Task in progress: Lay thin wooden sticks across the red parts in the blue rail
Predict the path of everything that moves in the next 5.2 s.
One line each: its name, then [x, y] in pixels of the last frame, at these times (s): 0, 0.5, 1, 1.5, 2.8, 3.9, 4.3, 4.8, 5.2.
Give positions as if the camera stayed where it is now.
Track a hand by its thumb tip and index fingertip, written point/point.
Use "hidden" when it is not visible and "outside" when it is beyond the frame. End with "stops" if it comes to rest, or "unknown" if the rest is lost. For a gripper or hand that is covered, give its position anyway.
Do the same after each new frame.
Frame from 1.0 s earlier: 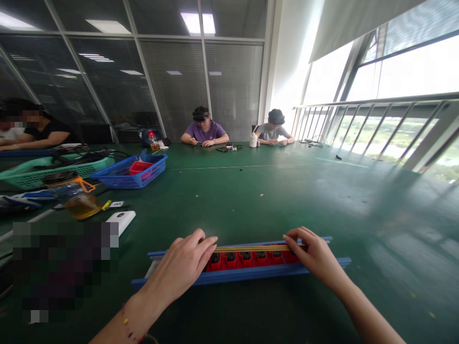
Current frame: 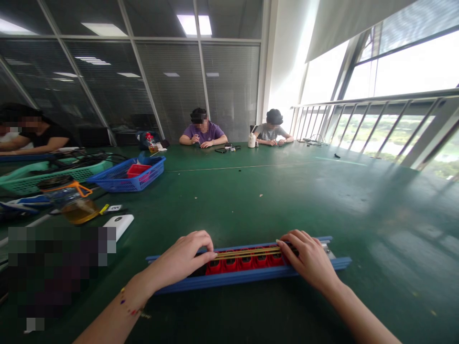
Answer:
thin wooden stick: [235, 250] [229, 237] [232, 224] [235, 224] stops
thin wooden stick: [234, 253] [234, 253] [234, 253] [226, 254] [235, 226] stops
thin wooden stick: [232, 256] [232, 256] [232, 256] [232, 256] [232, 256] [249, 220] [231, 227] [239, 226] [238, 225]
left hand: [215, 252]/[210, 258] [184, 233]/[181, 233] [205, 222]/[204, 225] [209, 227]/[208, 229] [208, 228]/[206, 229] [208, 223]/[206, 228] [210, 232]/[205, 229] [206, 229]/[205, 230] [207, 229]/[205, 230]
right hand: [281, 243]/[281, 244] [281, 245]/[278, 246] [283, 251]/[275, 247] [284, 247]/[281, 251] [267, 222]/[265, 224] [289, 211]/[291, 212] [261, 222]/[262, 224] [275, 226]/[272, 217] [271, 233]/[269, 218]

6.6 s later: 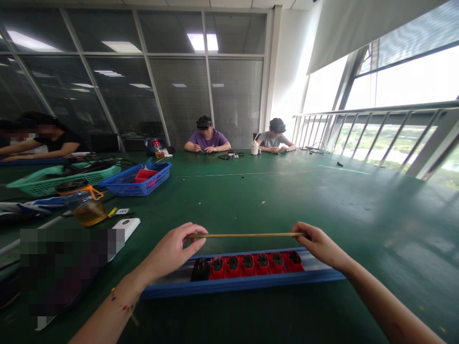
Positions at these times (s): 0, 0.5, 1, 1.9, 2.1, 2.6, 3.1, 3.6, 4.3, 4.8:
thin wooden stick: [247, 235] [245, 254] [244, 255] [234, 242] [216, 222] [240, 227] stops
thin wooden stick: [247, 235] [245, 256] [244, 258] [237, 259] [237, 259] [237, 259] [272, 233] [244, 233] stops
thin wooden stick: [247, 236] [245, 257] [244, 261] [236, 262] [236, 262] [236, 262] [236, 262] [236, 262] [234, 262] [267, 235]
left hand: [204, 240]/[207, 235] [200, 251]/[203, 248] [200, 253]/[205, 255] [178, 236]/[180, 232] [169, 221]/[169, 219] [206, 229]/[204, 232] [204, 231]/[204, 233] [208, 235]/[203, 234] [206, 232]/[203, 234] [205, 232]/[203, 234]
right hand: [297, 237]/[294, 239] [294, 247]/[293, 251] [293, 249]/[291, 252] [295, 246]/[291, 247] [296, 249]/[301, 255] [299, 250]/[304, 260] [328, 223]/[330, 237] [283, 229]/[289, 234] [296, 256]/[303, 265] [324, 217]/[329, 233]

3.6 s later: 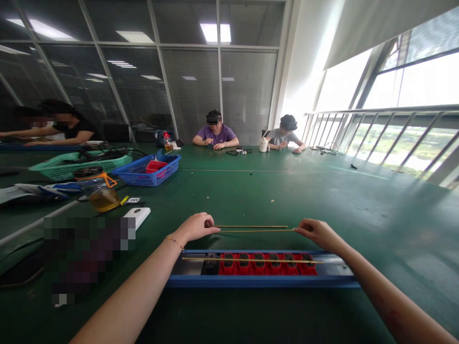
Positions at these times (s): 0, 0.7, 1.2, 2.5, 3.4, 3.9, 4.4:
thin wooden stick: [251, 226] [251, 226] [251, 226] [250, 226] [260, 239] [257, 254] [255, 254]
thin wooden stick: [255, 230] [253, 228] [253, 228] [250, 227] [259, 240] [256, 256] [253, 256]
thin wooden stick: [251, 261] [248, 260] [284, 235] [251, 228] [261, 242] [258, 257] [256, 259]
left hand: [219, 230]/[214, 229] [216, 227]/[213, 228] [216, 227]/[213, 228] [215, 228]/[216, 230] [216, 237]/[223, 230] [221, 249]/[224, 245] [223, 250]/[221, 257]
right hand: [296, 229]/[302, 235] [313, 259]/[320, 269] [347, 221]/[350, 238] [286, 227]/[277, 226] [305, 251]/[299, 238] [303, 249]/[301, 249] [302, 247]/[299, 251]

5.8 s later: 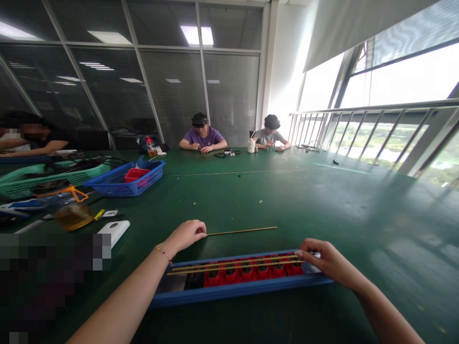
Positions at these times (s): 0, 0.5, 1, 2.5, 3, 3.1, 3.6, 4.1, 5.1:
thin wooden stick: [240, 231] [238, 231] [238, 231] [238, 231] [238, 231] [238, 231] [237, 234] [240, 230] [244, 260]
thin wooden stick: [235, 263] [273, 230] [243, 232] [242, 234] [242, 234] [240, 233] [237, 235] [240, 231] [244, 262]
thin wooden stick: [234, 268] [234, 268] [234, 268] [255, 241] [240, 236] [240, 236] [237, 237] [240, 232] [244, 265]
left hand: [207, 234]/[205, 236] [204, 230]/[203, 235] [206, 239]/[202, 236] [207, 232]/[203, 235] [204, 239]/[205, 234] [204, 236]/[206, 234] [204, 240]/[207, 240] [206, 237]/[208, 237] [206, 259]/[208, 263]
right hand: [298, 252]/[303, 260] [326, 223]/[328, 236] [281, 230]/[283, 231] [303, 234]/[306, 241] [273, 232]/[268, 223] [272, 232]/[264, 224] [274, 232]/[269, 232] [290, 233]/[282, 237] [286, 247]/[285, 255]

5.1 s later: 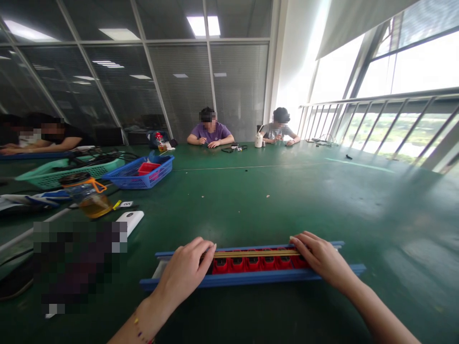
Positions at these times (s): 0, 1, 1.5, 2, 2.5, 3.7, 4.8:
thin wooden stick: [251, 251] [248, 243] [237, 217] [247, 221] stops
thin wooden stick: [251, 253] [242, 254] [242, 254] [242, 254] [266, 239] [248, 225] [248, 226]
thin wooden stick: [251, 256] [243, 257] [243, 257] [243, 257] [243, 257] [243, 257] [264, 229]
left hand: [215, 249]/[216, 253] [192, 240]/[191, 242] [194, 218]/[192, 221] [211, 226]/[211, 229] [208, 226]/[211, 227] [212, 227]/[211, 229] [213, 219]/[210, 228]
right hand: [294, 241]/[292, 249] [302, 237]/[300, 248] [304, 242]/[310, 254] [303, 246]/[311, 257] [326, 221]/[329, 237] [282, 220]/[286, 222] [314, 219]/[324, 234]

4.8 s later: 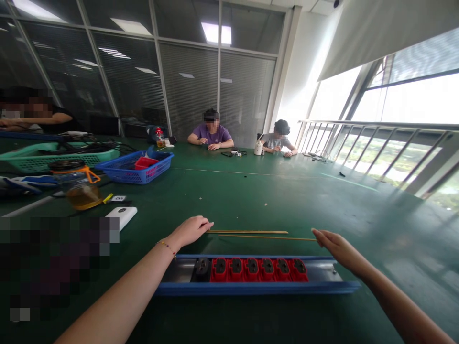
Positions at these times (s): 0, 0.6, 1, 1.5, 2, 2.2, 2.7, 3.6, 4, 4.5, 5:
thin wooden stick: [248, 231] [246, 231] [245, 232] [257, 228] [264, 260] [258, 258] [253, 259] [272, 229] [239, 235] [240, 234] [248, 234]
thin wooden stick: [249, 233] [246, 232] [245, 233] [257, 229] [263, 261] [258, 259] [252, 262] [251, 263] [251, 263] [253, 262] [257, 250]
thin wooden stick: [267, 237] [246, 234] [245, 234] [257, 231] [263, 263] [258, 260] [252, 264] stops
left hand: [214, 223]/[209, 232] [210, 232]/[211, 233] [207, 230]/[210, 233] [209, 226]/[213, 226] [204, 249]/[205, 248] [206, 254]/[206, 251] [204, 257]/[204, 256] [200, 256]/[199, 254] [196, 253]/[189, 269] [193, 257]/[190, 268] [186, 253]/[190, 240]
right hand: [315, 232]/[323, 247] [287, 235]/[283, 233] [288, 236]/[278, 234] [305, 239]/[299, 236] [313, 266]/[301, 254] [308, 255]/[304, 258] [301, 259]/[298, 258] [321, 233]/[317, 235] [282, 235]/[279, 235] [292, 238]/[286, 235] [319, 246]/[309, 242]

